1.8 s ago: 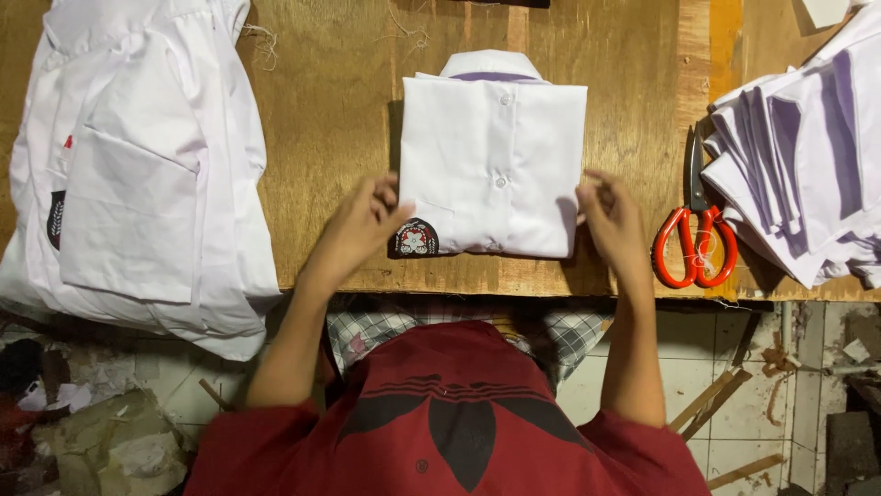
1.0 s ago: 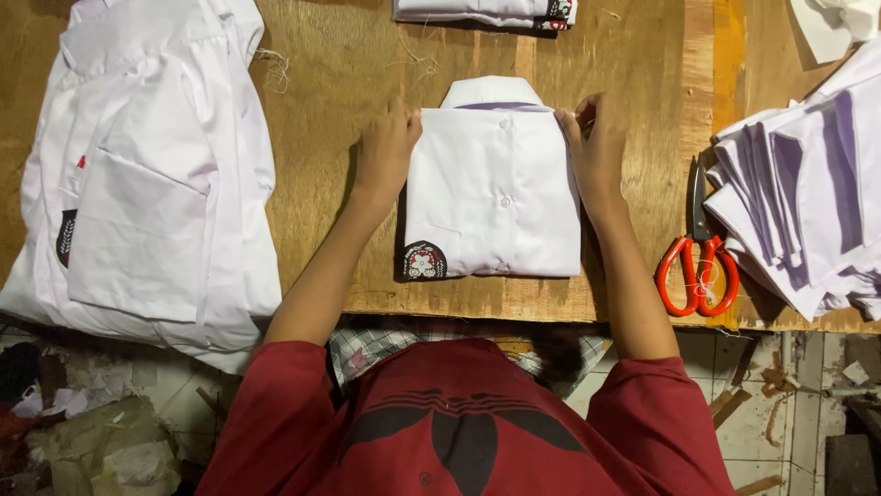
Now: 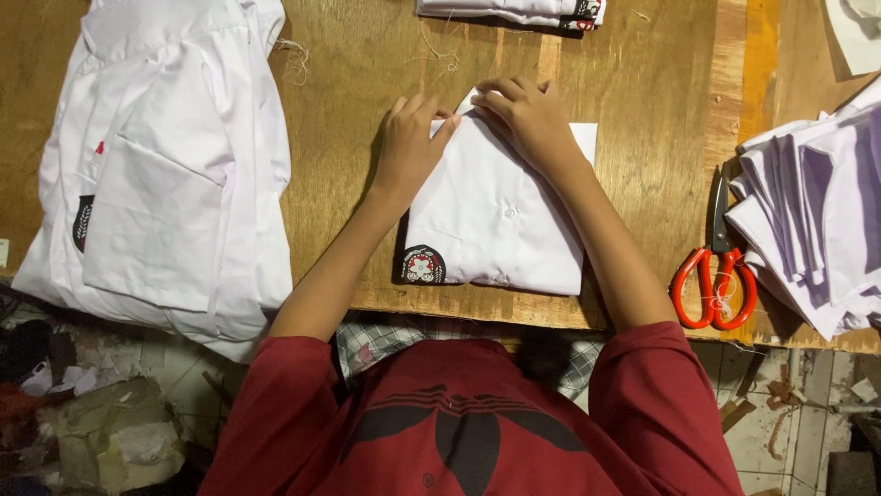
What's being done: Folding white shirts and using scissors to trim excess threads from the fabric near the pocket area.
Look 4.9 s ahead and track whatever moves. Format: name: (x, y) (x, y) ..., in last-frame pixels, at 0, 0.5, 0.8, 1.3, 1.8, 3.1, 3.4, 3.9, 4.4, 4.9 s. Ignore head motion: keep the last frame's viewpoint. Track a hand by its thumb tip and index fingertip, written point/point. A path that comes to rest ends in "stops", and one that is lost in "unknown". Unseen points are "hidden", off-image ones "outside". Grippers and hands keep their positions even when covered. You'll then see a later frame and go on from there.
folded white shirt with flag patch: (498, 197) (500, 196) (501, 196) (500, 196) (500, 197) (504, 196) (501, 194) (502, 194) (514, 166) (510, 155)
left hand: (458, 118)/(446, 118) (454, 122)/(457, 111) (439, 117)/(436, 118) (436, 111)/(432, 121) (502, 159)/(515, 135) (486, 196)/(495, 154) (492, 222)/(507, 177) (415, 214)/(397, 200) (438, 182)/(431, 176) (428, 194)/(413, 204)
right hand: (482, 109)/(477, 103) (569, 127)/(574, 131) (560, 135)/(572, 135) (562, 130)/(569, 137) (543, 152)/(538, 130) (534, 190)/(529, 153) (505, 214)/(505, 172) (576, 232)/(595, 212) (567, 202)/(581, 204) (565, 231)/(581, 218)

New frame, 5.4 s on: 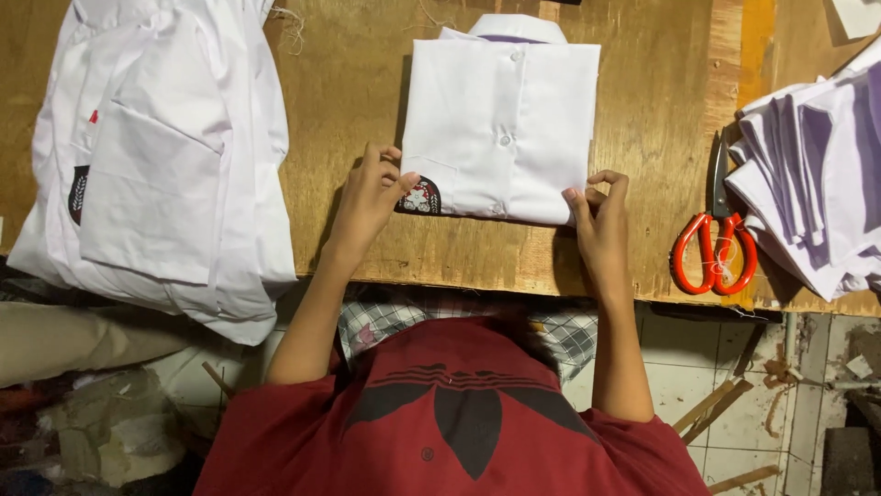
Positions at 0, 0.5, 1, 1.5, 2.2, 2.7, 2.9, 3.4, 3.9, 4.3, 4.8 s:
folded white shirt with flag patch: (501, 124) (511, 127) (513, 129) (518, 130) (513, 138) (510, 142) (508, 141) (510, 138) (512, 130) (511, 138) (508, 139)
left hand: (418, 172)/(396, 159) (422, 169)/(405, 166) (428, 180)/(410, 171) (432, 189)/(409, 168) (470, 71)/(483, 27) (469, 48)/(461, 60) (460, 58)/(457, 60) (512, 125)/(522, 74) (516, 167)/(518, 110) (502, 176)/(509, 122) (444, 131)/(416, 119)
right hand: (575, 194)/(591, 185) (572, 202)/(585, 197) (575, 211)/(595, 200) (573, 225)/(582, 211) (567, 108)/(567, 83) (589, 67)/(598, 84) (579, 73)/(589, 81) (529, 114)/(533, 68) (515, 155)/(523, 107) (513, 174)/(522, 127) (486, 203)/(492, 158)

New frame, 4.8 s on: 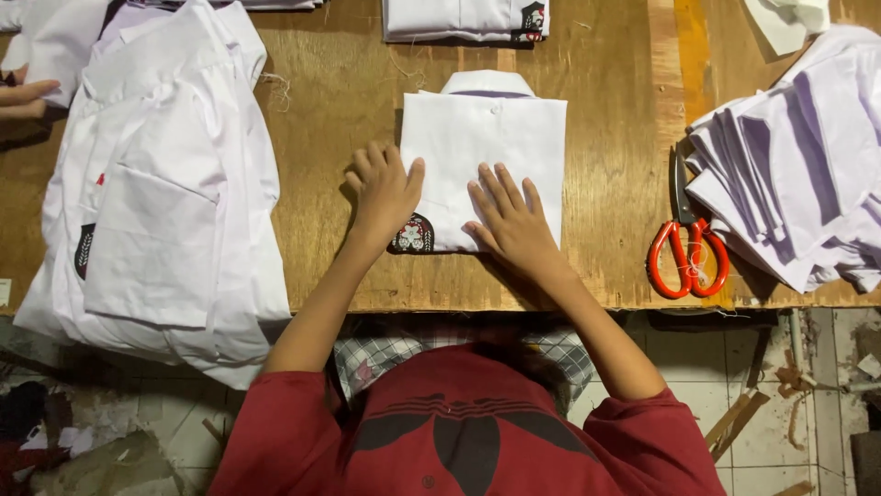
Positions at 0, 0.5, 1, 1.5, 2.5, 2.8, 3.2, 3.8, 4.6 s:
folded white shirt with flag patch: (482, 165) (468, 171) (470, 135) (473, 175) (473, 172) (473, 173) (474, 172) (481, 171) (471, 174)
left hand: (422, 163)/(397, 155) (433, 153)/(423, 128) (527, 106)/(556, 65) (449, 152)/(448, 176) (391, 104)/(397, 103) (395, 105)/(399, 102) (390, 115)/(389, 112) (375, 161)/(382, 162) (394, 110)/(395, 97)
right hand: (467, 226)/(469, 184) (435, 181)/(453, 141) (530, 148)/(504, 131) (534, 194)/(547, 150) (456, 224)/(450, 203) (431, 240)/(438, 236) (417, 236)/(414, 210) (455, 77)/(453, 81) (413, 112)/(420, 108)

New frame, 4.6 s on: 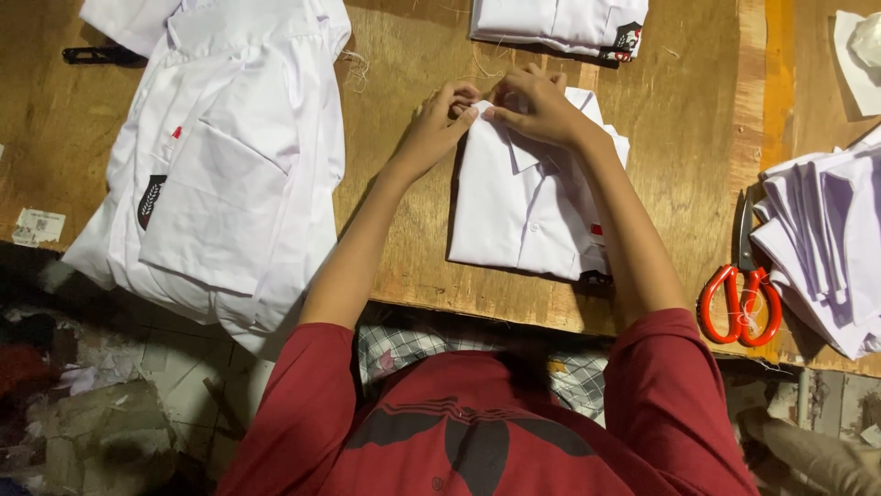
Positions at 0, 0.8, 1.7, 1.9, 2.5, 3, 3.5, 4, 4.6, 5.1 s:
left hand: (476, 110)/(478, 97) (475, 95)/(472, 90) (472, 101)/(468, 110) (476, 101)/(485, 98) (474, 104)/(477, 108) (486, 124)/(469, 113) (483, 121)/(473, 107) (482, 110)/(481, 99) (507, 115)/(497, 112) (502, 113)/(497, 116)
right hand: (490, 115)/(496, 111) (483, 106)/(504, 121) (462, 200)/(462, 155) (475, 175)/(470, 152) (488, 108)/(503, 107) (493, 95)/(509, 99) (622, 141)/(622, 147) (631, 142)/(636, 148) (624, 139)/(621, 145) (628, 128)/(614, 132)

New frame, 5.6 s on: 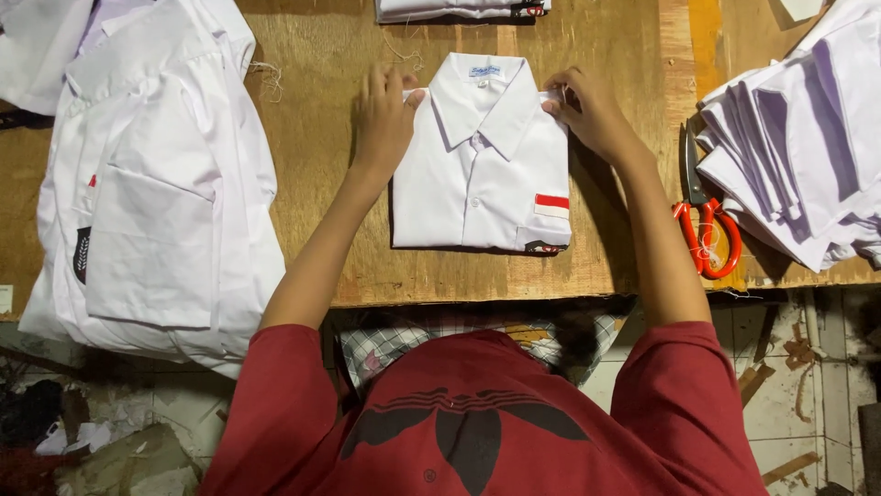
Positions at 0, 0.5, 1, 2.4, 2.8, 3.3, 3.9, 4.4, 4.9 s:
left hand: (421, 92)/(409, 86) (461, 155)/(448, 103) (516, 150)/(524, 117) (548, 92)/(537, 88) (572, 166)/(577, 118) (450, 120)/(452, 120) (395, 91)/(397, 96) (399, 87)/(393, 80) (405, 85)/(404, 82)
right hand: (544, 105)/(548, 91) (510, 158)/(526, 110) (574, 107)/(571, 91) (554, 90)/(566, 94) (602, 64)/(593, 57) (449, 91)/(439, 90) (419, 103)/(417, 90) (412, 111)/(411, 104) (407, 205)/(386, 179)

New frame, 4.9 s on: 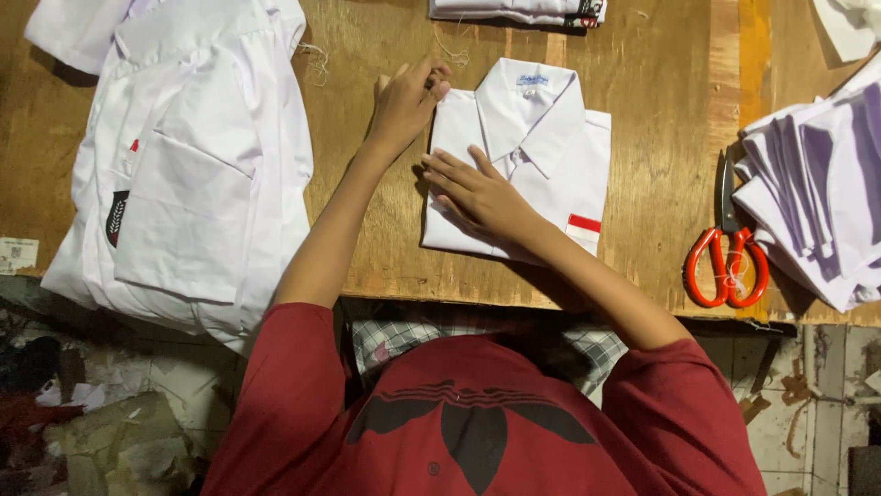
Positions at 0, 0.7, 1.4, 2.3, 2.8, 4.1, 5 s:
folded white shirt with flag patch: (518, 165) (520, 168) (517, 173) (521, 174) (525, 182) (515, 176) (517, 179)
left hand: (450, 81)/(448, 78) (500, 183)/(514, 137) (440, 222)/(423, 217) (442, 249)/(425, 219) (488, 220)/(479, 177) (451, 162)/(423, 161) (455, 160)/(432, 151)
right hand: (439, 201)/(421, 173) (609, 190)/(604, 172) (583, 241)/(594, 230) (586, 268)/(603, 240) (597, 216)/(614, 177) (567, 169)/(599, 169) (596, 160)/(590, 173)

